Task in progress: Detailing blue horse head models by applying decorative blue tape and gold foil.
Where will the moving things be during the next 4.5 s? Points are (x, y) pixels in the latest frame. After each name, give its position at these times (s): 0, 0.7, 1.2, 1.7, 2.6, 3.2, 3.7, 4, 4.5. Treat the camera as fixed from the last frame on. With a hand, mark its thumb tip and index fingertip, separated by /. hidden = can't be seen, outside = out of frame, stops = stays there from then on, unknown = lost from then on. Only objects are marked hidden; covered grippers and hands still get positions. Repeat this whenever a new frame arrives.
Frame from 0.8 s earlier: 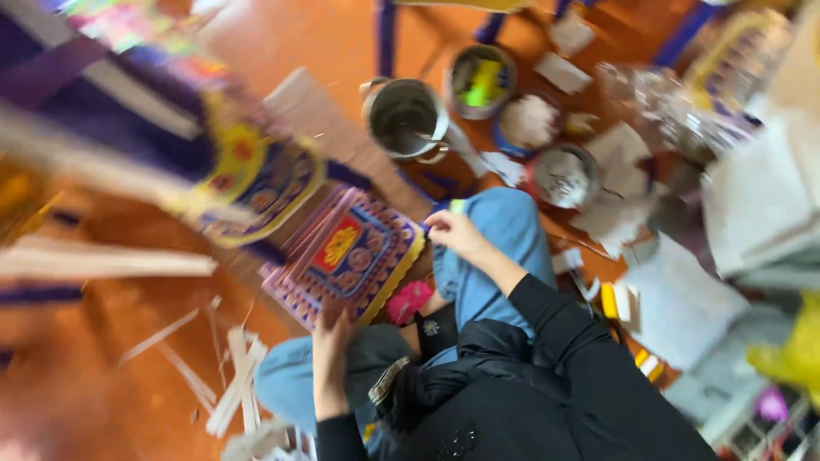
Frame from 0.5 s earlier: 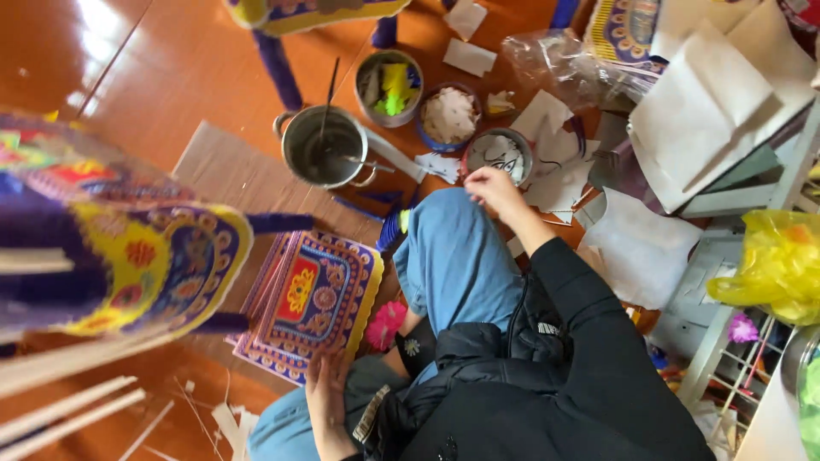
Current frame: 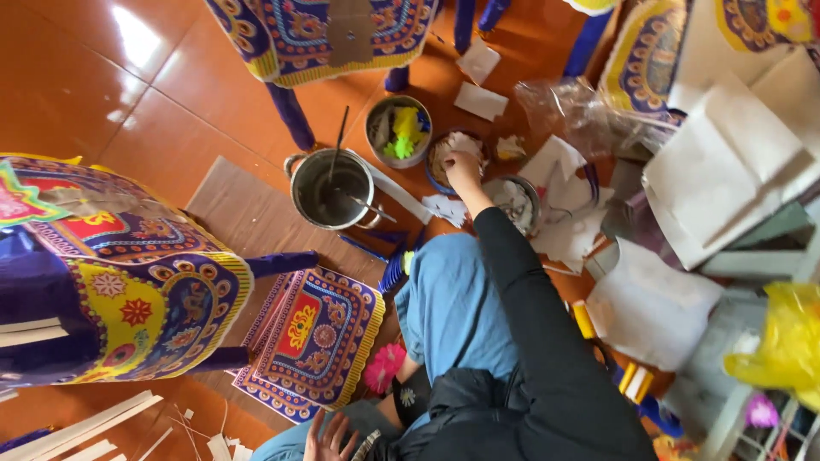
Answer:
small yellow-and-white paper cutout: hidden (438, 181) (335, 390) (305, 410) hidden hidden hidden hidden hidden
small yellow-and-white paper cutout: hidden hidden hidden hidden hidden (436, 176) (319, 192) (297, 203) (301, 214)
left hand: (312, 424)/(321, 413) (328, 407)/(331, 396) (334, 403)/(333, 395) (310, 409)/(312, 405) (305, 427)/(302, 419) (296, 434)/(293, 423) (286, 436)/(286, 429) (280, 436)/(279, 430) (279, 431)/(279, 426)
right hand: (447, 160)/(441, 160) (438, 186)/(442, 186) (341, 384)/(337, 380) (343, 348)/(346, 346) (446, 171)/(447, 179) (434, 172)/(438, 172) (314, 192)/(315, 169) (295, 199)/(296, 202) (300, 213)/(300, 216)

